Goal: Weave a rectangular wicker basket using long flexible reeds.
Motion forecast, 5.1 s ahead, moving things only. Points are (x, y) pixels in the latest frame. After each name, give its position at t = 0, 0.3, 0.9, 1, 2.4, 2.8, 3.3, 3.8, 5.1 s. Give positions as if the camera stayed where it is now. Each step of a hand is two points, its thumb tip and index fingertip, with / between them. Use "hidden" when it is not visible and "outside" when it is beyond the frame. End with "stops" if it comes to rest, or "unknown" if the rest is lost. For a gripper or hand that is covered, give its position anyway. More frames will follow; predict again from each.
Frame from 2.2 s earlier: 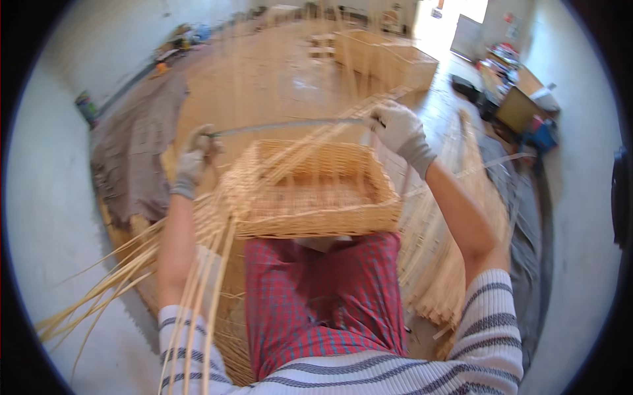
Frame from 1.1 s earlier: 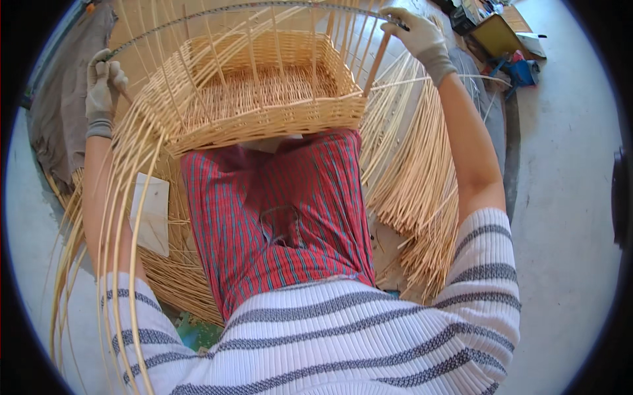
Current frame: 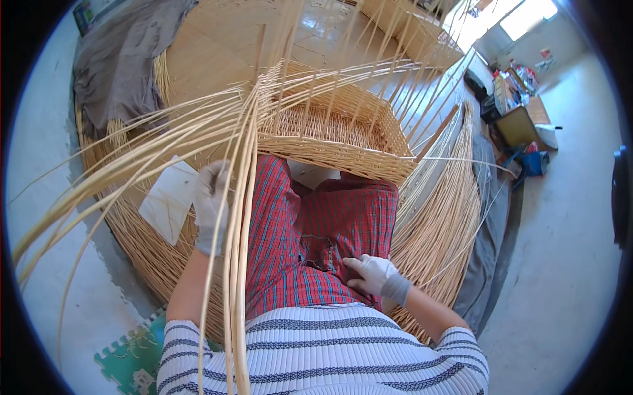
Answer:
rectangular wicker basket: (331, 126) (331, 126) (331, 126) (331, 126) (332, 132) (332, 129) (324, 122) (328, 118) (317, 128)
long flexible reed: hidden hidden (145, 210) (156, 213) (160, 219) (300, 166) (384, 120) (398, 124) (361, 75)
left hand: (225, 171)/(223, 163) (225, 141)/(225, 140) (239, 153)/(241, 147) (244, 150)/(246, 143) (195, 128)/(208, 111) (164, 129)/(178, 113) (220, 144)/(213, 132) (272, 141)/(251, 128) (267, 136)/(255, 131)
right hand: (351, 282)/(351, 264) (291, 247)/(283, 227) (183, 177)/(188, 167) (199, 172)/(202, 167) (186, 215)/(191, 202) (308, 171)/(308, 175) (338, 139)/(340, 133) (336, 134)/(337, 132) (335, 75)/(350, 58)

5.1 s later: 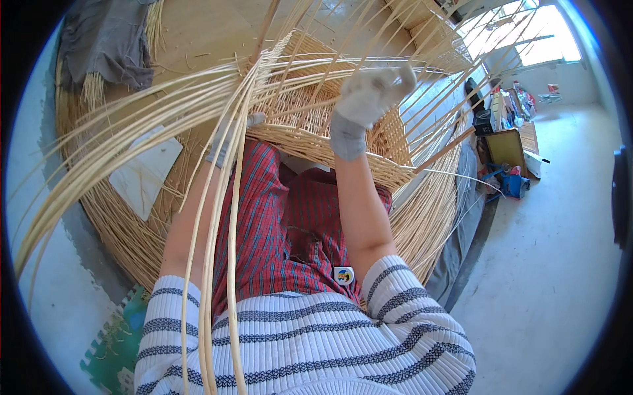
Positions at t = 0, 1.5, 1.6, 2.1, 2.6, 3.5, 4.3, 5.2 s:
rectangular wicker basket: (321, 117) (332, 114) (334, 115) (333, 120) (338, 115) (335, 121) (337, 118) (323, 121)
long flexible reed: (396, 81) (440, 106) (469, 186) (470, 233) (473, 201) (465, 217) (477, 207) (477, 217)
left hand: (263, 115)/(250, 105) (308, 124)/(296, 129) (310, 127)/(299, 126) (311, 122)/(292, 119) (350, 144)/(339, 145) (350, 135)/(336, 131) (378, 150)/(372, 144) (366, 157)/(363, 145)
right hand: (366, 72)/(390, 60) (376, 95)/(386, 80) (377, 133)/(374, 127) (372, 148)/(350, 162) (404, 161)/(409, 161) (412, 172)/(405, 165) (421, 174)/(426, 172) (382, 151)/(376, 148)

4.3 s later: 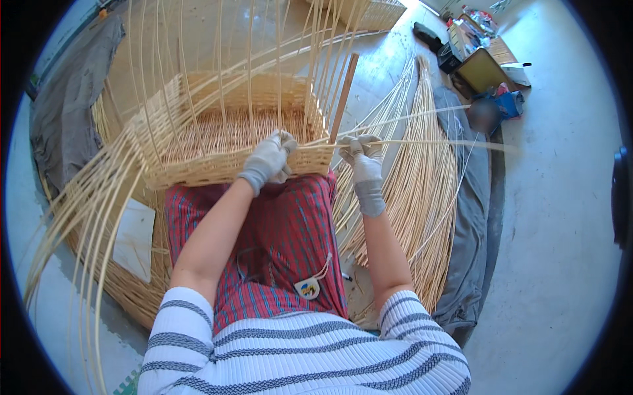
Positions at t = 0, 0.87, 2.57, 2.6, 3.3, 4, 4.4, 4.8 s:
long flexible reed: (401, 142) (414, 156) stops
long flexible reed: hidden hidden hidden hidden (159, 111) (145, 69) (296, 156) (329, 144)
left hand: (288, 138)/(284, 136) (287, 151)/(282, 140) (144, 98)/(148, 89) (143, 98)/(142, 89) unknown
right hand: (355, 138)/(360, 133) (302, 136)/(301, 137) (350, 141)/(348, 131) (349, 141)/(346, 130) (155, 129)/(193, 111) (132, 76)/(146, 72) (266, 152)/(262, 150) (271, 151)/(277, 148)

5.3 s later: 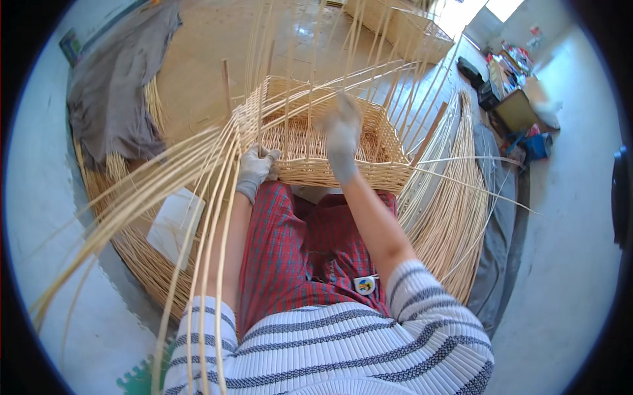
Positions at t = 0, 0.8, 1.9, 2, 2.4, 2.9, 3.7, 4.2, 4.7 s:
rectangular wicker basket: (321, 136) (316, 135) (307, 140) (302, 138) (300, 138) (302, 142) (300, 139) (298, 141) (324, 140)
long flexible reed: (344, 99) (351, 79) (439, 164) (460, 150) (450, 184) (455, 159) (335, 157) (442, 115) (438, 107)
left hand: (276, 149)/(270, 155) (316, 151)/(311, 158) (361, 145)/(343, 141) (358, 138)/(337, 133) (375, 160)/(374, 154) (390, 167)/(395, 142) (357, 144)/(361, 141) (426, 141)/(421, 123) (230, 175)/(229, 168)
right hand: (323, 111)/(331, 91) (352, 113)/(358, 95) (411, 169)/(411, 164) (409, 168)/(408, 163) (419, 158)/(429, 151) (445, 160)/(454, 153) (394, 158)/(398, 150) (393, 153)/(399, 153) (383, 157)/(400, 151)

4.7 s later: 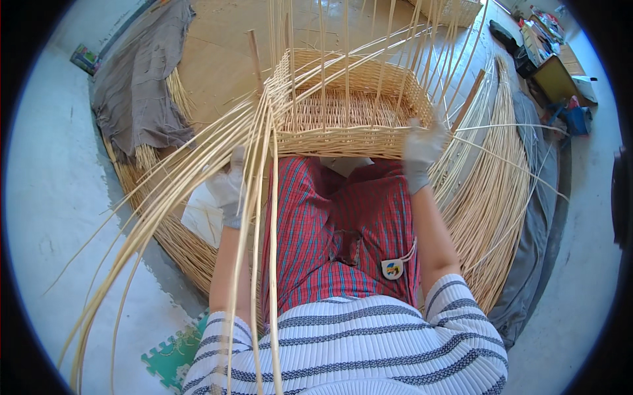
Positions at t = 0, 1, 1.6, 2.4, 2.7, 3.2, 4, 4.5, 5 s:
long flexible reed: hidden (204, 209) (206, 279) (407, 103) (411, 109) (247, 35) (370, 62) (321, 8) (362, 18)
left hand: (246, 152)/(244, 144) (257, 150)/(252, 138) (260, 174)/(260, 151) (256, 162)/(248, 151) (286, 135)/(273, 121) (285, 131)/(275, 127) (275, 143)/(264, 138) (320, 123)/(317, 132) (316, 121)/(315, 131)
right hand: (411, 122)/(430, 115) (240, 173)/(243, 169) (234, 253)/(223, 237) (360, 124)/(358, 120) (360, 120)/(360, 117) (274, 57)/(278, 47) (366, 77)/(374, 65) (333, 49)/(335, 18) (353, 63)/(374, 33)

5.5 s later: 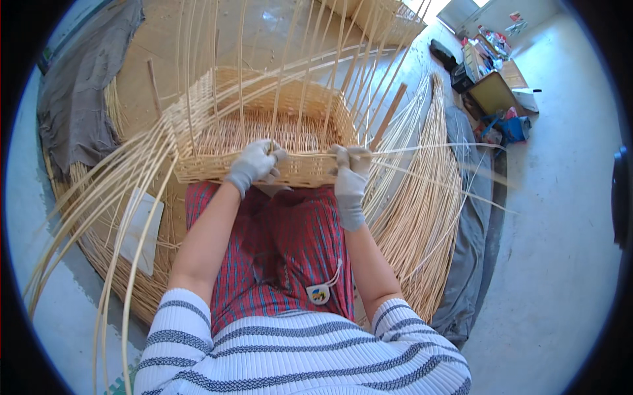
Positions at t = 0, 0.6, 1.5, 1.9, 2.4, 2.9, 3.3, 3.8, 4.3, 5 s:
long flexible reed: (396, 158) (428, 132) (430, 168) (441, 169) stops
long flexible reed: hidden hidden hidden hidden (155, 232) (343, 132) (209, 35) (368, 122) (384, 126) (411, 115)
left hand: (279, 147)/(275, 147) (283, 125)/(272, 126) (311, 157)/(310, 149) (171, 167)/(165, 162) (127, 195)/(127, 167) (220, 166)/(210, 150) (223, 144)/(220, 148) (233, 144)/(216, 145) (255, 137)/(244, 135) (266, 116)/(247, 112)
right hand: (339, 142)/(344, 140) (357, 151)/(354, 146) (353, 178)/(362, 159) (207, 235)/(195, 224) (184, 224)/(161, 223) (295, 141)/(302, 137) (235, 66)/(231, 51) (325, 136)/(308, 147) (315, 134)/(306, 136) (341, 145)/(333, 143)

